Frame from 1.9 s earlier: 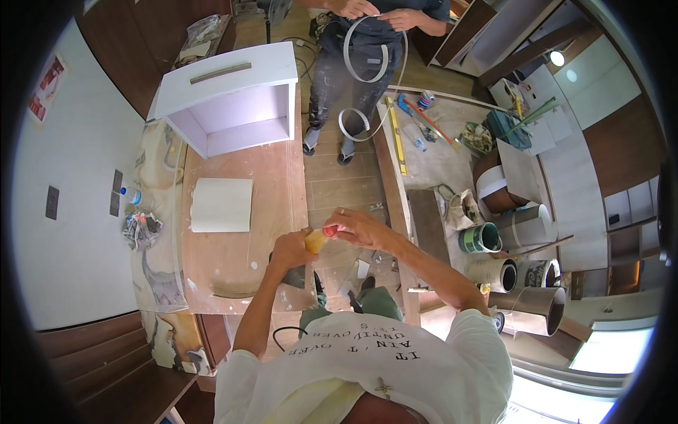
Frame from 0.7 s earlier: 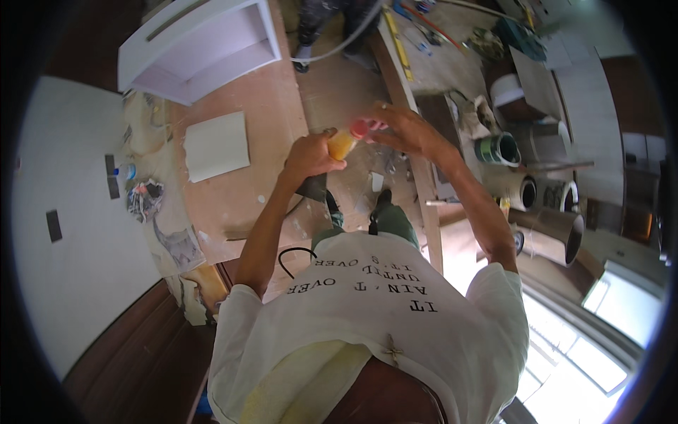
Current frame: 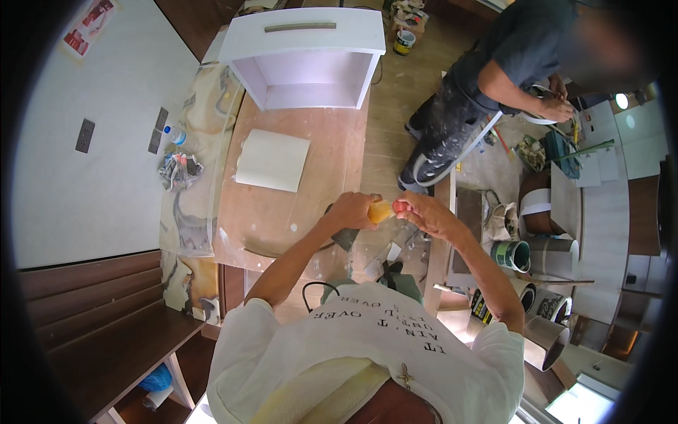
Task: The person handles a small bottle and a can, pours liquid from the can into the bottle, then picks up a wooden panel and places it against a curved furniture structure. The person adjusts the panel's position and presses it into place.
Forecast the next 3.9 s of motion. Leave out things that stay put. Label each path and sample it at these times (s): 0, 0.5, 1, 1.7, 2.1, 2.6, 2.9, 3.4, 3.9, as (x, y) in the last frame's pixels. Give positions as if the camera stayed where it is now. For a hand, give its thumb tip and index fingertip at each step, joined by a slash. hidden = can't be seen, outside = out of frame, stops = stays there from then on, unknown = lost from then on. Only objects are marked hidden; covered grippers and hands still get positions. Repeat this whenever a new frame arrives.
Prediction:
small bottle of yellow liquid with red cap: (383, 211) (380, 210) (378, 219) (345, 213) (319, 201) (312, 212) stops
left hand: (373, 227)/(379, 200) (372, 223)/(373, 195) (358, 232)/(359, 207) (340, 226)/(339, 210) (316, 210)/(310, 201) (301, 229)/(291, 222) (290, 228)/(286, 230) (262, 228)/(255, 234) (348, 232)/(346, 226)
right hand: (398, 218)/(400, 203) (398, 214)/(394, 205) (379, 217)/(385, 206) (373, 216)/(380, 209) (399, 275)/(402, 275) (431, 284)/(433, 286) (450, 273)/(453, 275) (454, 267)/(452, 269) (470, 285)/(465, 287)

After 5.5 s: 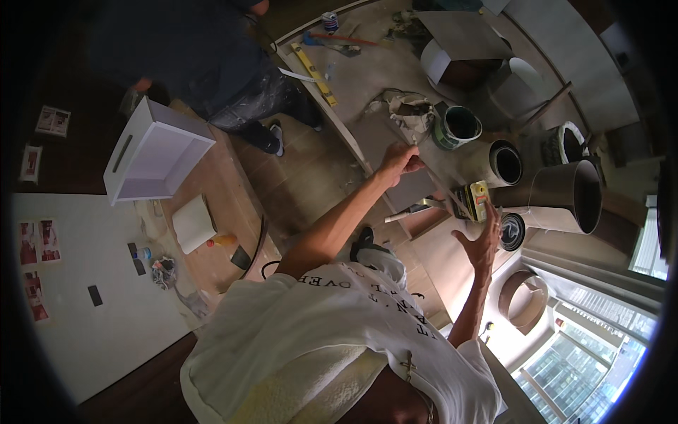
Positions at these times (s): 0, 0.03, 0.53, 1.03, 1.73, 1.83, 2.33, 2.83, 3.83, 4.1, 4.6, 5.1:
dark brown wood-grain panel: (394, 161) (395, 159) (425, 128) (406, 110) (374, 75) (370, 71) (385, 75) (474, 117) (383, 4) outside outside outside
left hand: (420, 150)/(417, 150) (419, 149)/(416, 150) (324, 111)/(316, 112) (314, 98)/(306, 84) (259, 80)/(252, 65) (257, 84)/(251, 70) (271, 86)/(265, 72) (294, 89)/(296, 85) (302, 12)/(306, 9) outside outside outside
right hand: (461, 230)/(488, 206) (457, 226)/(480, 201) (502, 179)/(494, 170) (492, 165)/(483, 159) (471, 134)/(475, 114) (470, 129)/(478, 102) (477, 121)/(479, 108) (487, 124)/(493, 118) outside outside outside outside

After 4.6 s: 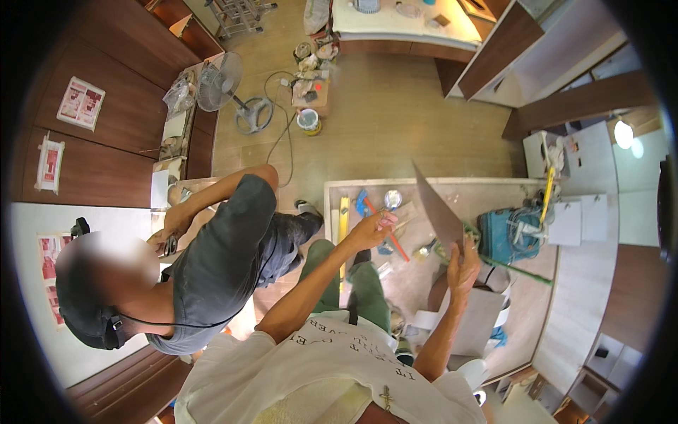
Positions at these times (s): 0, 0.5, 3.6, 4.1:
dark brown wood-grain panel: (441, 214) (414, 100) outside outside
left hand: (391, 227)/(394, 218) (404, 91)/(404, 89) outside outside
right hand: (457, 244)/(461, 235) (441, 111)/(448, 111) outside outside

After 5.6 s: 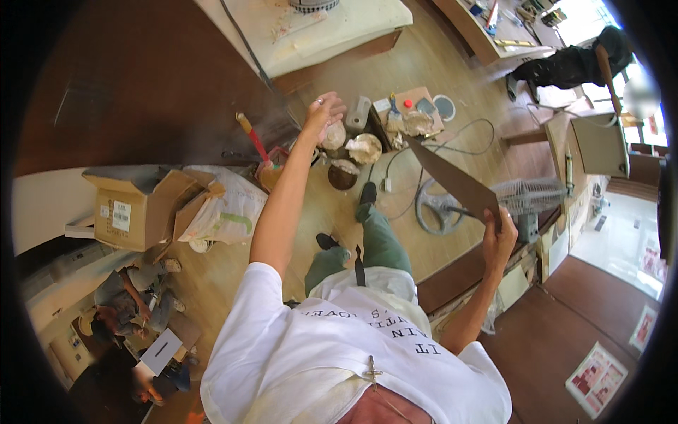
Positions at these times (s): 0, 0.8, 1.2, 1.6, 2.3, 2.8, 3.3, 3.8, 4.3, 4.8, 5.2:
dark brown wood-grain panel: (458, 182) (466, 123) (457, 139) (444, 149) (431, 148) (441, 156) (430, 162) (427, 136) (395, 111) (365, 78) (342, 63)
cream protective cover sheet: (307, 32) (314, 20) (301, 18) (299, 13) (295, 16) (302, 19) (298, 19) (313, 24) stops
left hand: (334, 97)/(333, 95) (305, 41)/(316, 44) (302, 27)/(306, 28) (297, 34)/(301, 35) (276, 47)/(282, 45) (264, 61)/(268, 58) (271, 59)/(273, 55) (322, 120)/(324, 122) (315, 128)/(317, 120) (310, 110)/(302, 105) (300, 103)/(289, 99)
right hand: (490, 212)/(492, 205) (492, 141)/(492, 132) (487, 164)/(486, 153) (481, 178)/(482, 170) (470, 172)/(468, 162) (473, 179)/(475, 175) (467, 187)/(466, 177) (499, 159)/(503, 149) (473, 120)/(476, 113) (448, 77)/(453, 66) (431, 64)/(438, 53)

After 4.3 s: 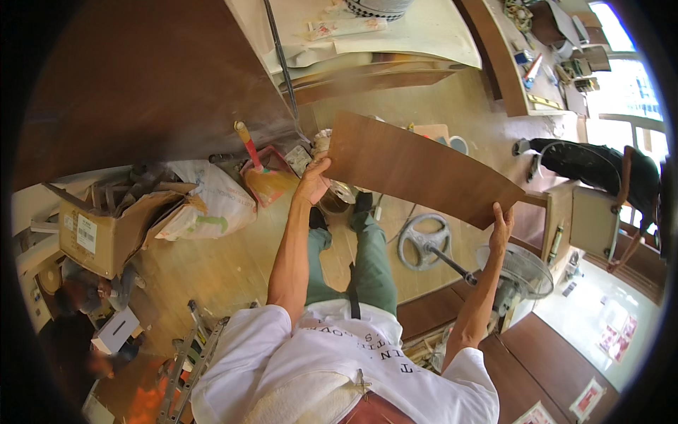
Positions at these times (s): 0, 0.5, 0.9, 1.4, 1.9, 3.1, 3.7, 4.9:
dark brown wood-grain panel: (424, 170) (397, 111) (376, 85) (376, 75) (371, 77) (370, 75) stops
left hand: (327, 162)/(331, 150) (324, 131)/(315, 123) (314, 118)/(302, 109) (308, 108)/(300, 102) (301, 109)/(296, 106) stops
right hand: (498, 203)/(503, 192) (484, 136)/(492, 126) (471, 115)/(481, 105) (458, 104)/(469, 92) (450, 100)/(462, 87) (451, 95)/(463, 82) stops

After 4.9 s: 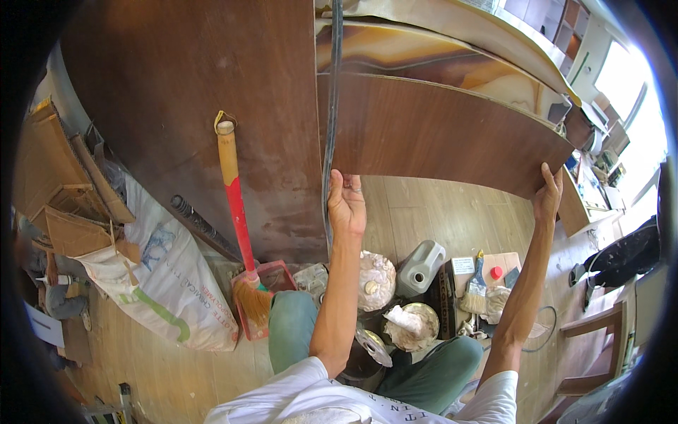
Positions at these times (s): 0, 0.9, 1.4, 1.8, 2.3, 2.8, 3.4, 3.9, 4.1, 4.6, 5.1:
dark brown wood-grain panel: (445, 132) (447, 134) (448, 133) (448, 131) (456, 136) (454, 145) (448, 138) (448, 158) (446, 167) (437, 145) (435, 138)
left hand: (333, 174)/(330, 174) (330, 173)/(327, 171) (332, 173)/(328, 173) (333, 172)/(329, 173) (334, 176)/(333, 169) (330, 185)/(330, 177) (342, 178)/(342, 161) (367, 183)/(366, 161) (373, 184)/(367, 160) (373, 173)/(364, 151) (365, 181)/(356, 174)
right hand: (546, 164)/(550, 151) (542, 163)/(547, 149) (544, 163)/(547, 150) (544, 166)/(548, 152) (547, 169)/(553, 154) (543, 166)/(546, 153) (552, 164)/(556, 151) (552, 174)/(559, 161) (553, 161)/(574, 141) (471, 125)/(470, 108) (470, 116)/(469, 99)

